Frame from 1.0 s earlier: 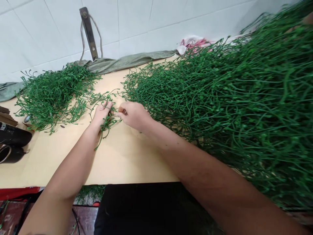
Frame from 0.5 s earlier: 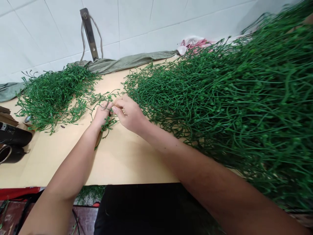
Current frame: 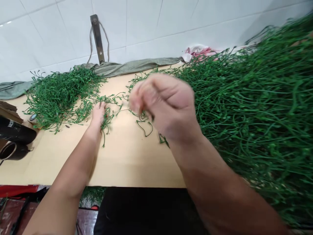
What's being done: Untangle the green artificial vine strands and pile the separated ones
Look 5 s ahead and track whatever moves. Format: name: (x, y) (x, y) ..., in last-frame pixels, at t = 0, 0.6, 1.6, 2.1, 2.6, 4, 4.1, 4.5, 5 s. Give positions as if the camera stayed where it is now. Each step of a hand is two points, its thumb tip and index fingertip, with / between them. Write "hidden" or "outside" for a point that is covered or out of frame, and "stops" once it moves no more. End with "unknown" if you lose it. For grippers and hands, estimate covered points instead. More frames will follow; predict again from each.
bunch of tangled green vine strands: (114, 122) (115, 124) (112, 122) (113, 125) (109, 122) (102, 121) (107, 124) (109, 123) (103, 120)
right hand: (135, 90)/(137, 106) (126, 108)/(128, 102) (122, 108)/(121, 114) (116, 116)/(118, 123) (143, 91)/(141, 96) (97, 140)/(100, 146) (119, 112)/(117, 118) (136, 98)/(139, 87) (107, 125)/(112, 118)

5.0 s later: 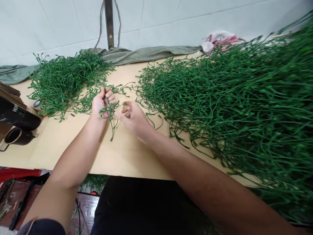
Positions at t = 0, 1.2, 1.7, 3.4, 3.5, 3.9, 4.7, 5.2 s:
bunch of tangled green vine strands: (110, 110) (112, 116) (115, 113) (121, 101) (107, 96) (120, 95) (123, 98) (111, 96)
single green vine strand: hidden hidden hidden (135, 107) (144, 114) hidden hidden hidden
single green vine strand: hidden hidden hidden hidden hidden hidden (128, 101) (137, 120)
left hand: (104, 85)/(107, 91) (115, 88)/(116, 95) (110, 86)/(111, 93) (119, 92)/(118, 98) (110, 91)/(109, 97) (121, 93)/(121, 96) (128, 96)/(125, 99) (112, 91)/(110, 95)
right hand: (114, 115)/(120, 108) (119, 111)/(121, 122) (134, 99)/(130, 104) (143, 88)/(134, 105) (159, 84)/(136, 99) (168, 81)/(180, 67) (129, 103)/(124, 104) (139, 94)/(131, 112)

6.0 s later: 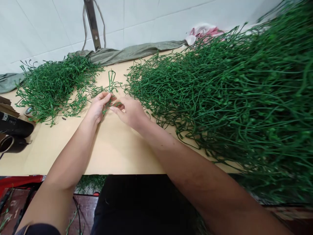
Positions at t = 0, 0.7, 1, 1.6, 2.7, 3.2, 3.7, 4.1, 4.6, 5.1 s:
bunch of tangled green vine strands: (110, 95) (106, 100) (106, 100) (108, 100) (107, 99) (100, 100) (108, 100) (106, 100) (101, 101) (108, 98)
left hand: (111, 94)/(109, 96) (105, 93)/(105, 95) (106, 93)/(105, 96) (109, 99)/(106, 99) (108, 97)/(107, 97) (99, 94)/(97, 96) (109, 95)/(108, 98) (108, 101)/(106, 99) (101, 94)/(100, 98) (111, 94)/(110, 99)
right hand: (111, 106)/(112, 105) (115, 101)/(116, 103) (116, 96)/(118, 99) (108, 109)/(113, 115) (113, 109)/(115, 112) (111, 109)/(111, 114) (111, 109)/(111, 108) (108, 109)/(112, 117) (113, 108)/(112, 115) (115, 107)/(116, 89)

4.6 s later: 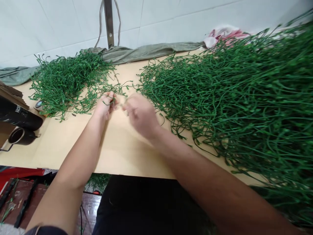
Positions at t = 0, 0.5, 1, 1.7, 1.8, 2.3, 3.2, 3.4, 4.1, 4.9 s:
bunch of tangled green vine strands: (112, 99) (121, 96) (123, 96) (121, 89) (125, 87) (112, 100) hidden hidden hidden hidden
small bunch of tangled green vine strands: hidden hidden hidden hidden hidden hidden hidden hidden (108, 76) (130, 102)
left hand: (113, 92)/(112, 95) (124, 93)/(122, 97) (128, 97)/(126, 98) (123, 89)/(122, 95) (127, 89)/(124, 95) (116, 124)/(110, 130) (85, 195)/(86, 196) (112, 143)/(113, 144) (109, 67)/(108, 68) (129, 96)/(131, 99)
right hand: (129, 107)/(126, 114) (128, 106)/(131, 87) (125, 104)/(125, 112) (166, 78)/(155, 85) (168, 80)/(160, 80) (149, 95)/(148, 88) (139, 101)/(140, 99) (147, 96)/(148, 96) (148, 95)/(144, 94) (140, 90)/(140, 103)

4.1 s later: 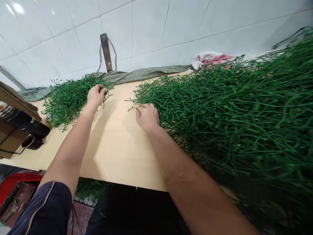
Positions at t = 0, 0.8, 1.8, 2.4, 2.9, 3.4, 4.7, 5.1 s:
small bunch of tangled green vine strands: (104, 96) (119, 117) (117, 119) (117, 118) (120, 122) (117, 123) (114, 117) (114, 118)
left hand: (105, 90)/(105, 90) (119, 112)/(121, 115) (116, 113)/(116, 117) (118, 117)/(119, 118) (123, 122)/(123, 123) (117, 119)/(118, 119) (111, 111)/(113, 112) (110, 112)/(110, 114)
right hand: (137, 111)/(135, 110) (123, 109)/(127, 119) (120, 121)/(122, 125) (134, 110)/(138, 103) (120, 121)/(121, 119) (125, 121)/(125, 120) (120, 120)/(124, 125) (114, 125)/(121, 129)

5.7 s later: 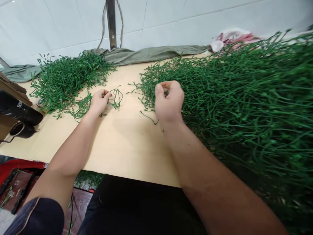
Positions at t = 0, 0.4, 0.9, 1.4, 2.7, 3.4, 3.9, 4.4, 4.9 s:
small bunch of tangled green vine strands: (118, 101) (118, 99) (117, 106) (107, 103) (119, 104) (115, 103) (122, 105) (118, 107) (115, 104)
single green vine strand: hidden hidden (128, 104) (121, 106) hidden hidden hidden hidden hidden
single green vine strand: hidden hidden hidden hidden hidden (124, 104) (132, 99) (124, 111) (126, 106)
right hand: (156, 84)/(157, 86) (137, 98)/(144, 84) (128, 102)/(128, 110) (126, 105)/(127, 114) (123, 108)/(123, 108) (129, 103)/(127, 111) (138, 97)/(136, 106) (123, 111)/(124, 117) (132, 106)/(131, 112)

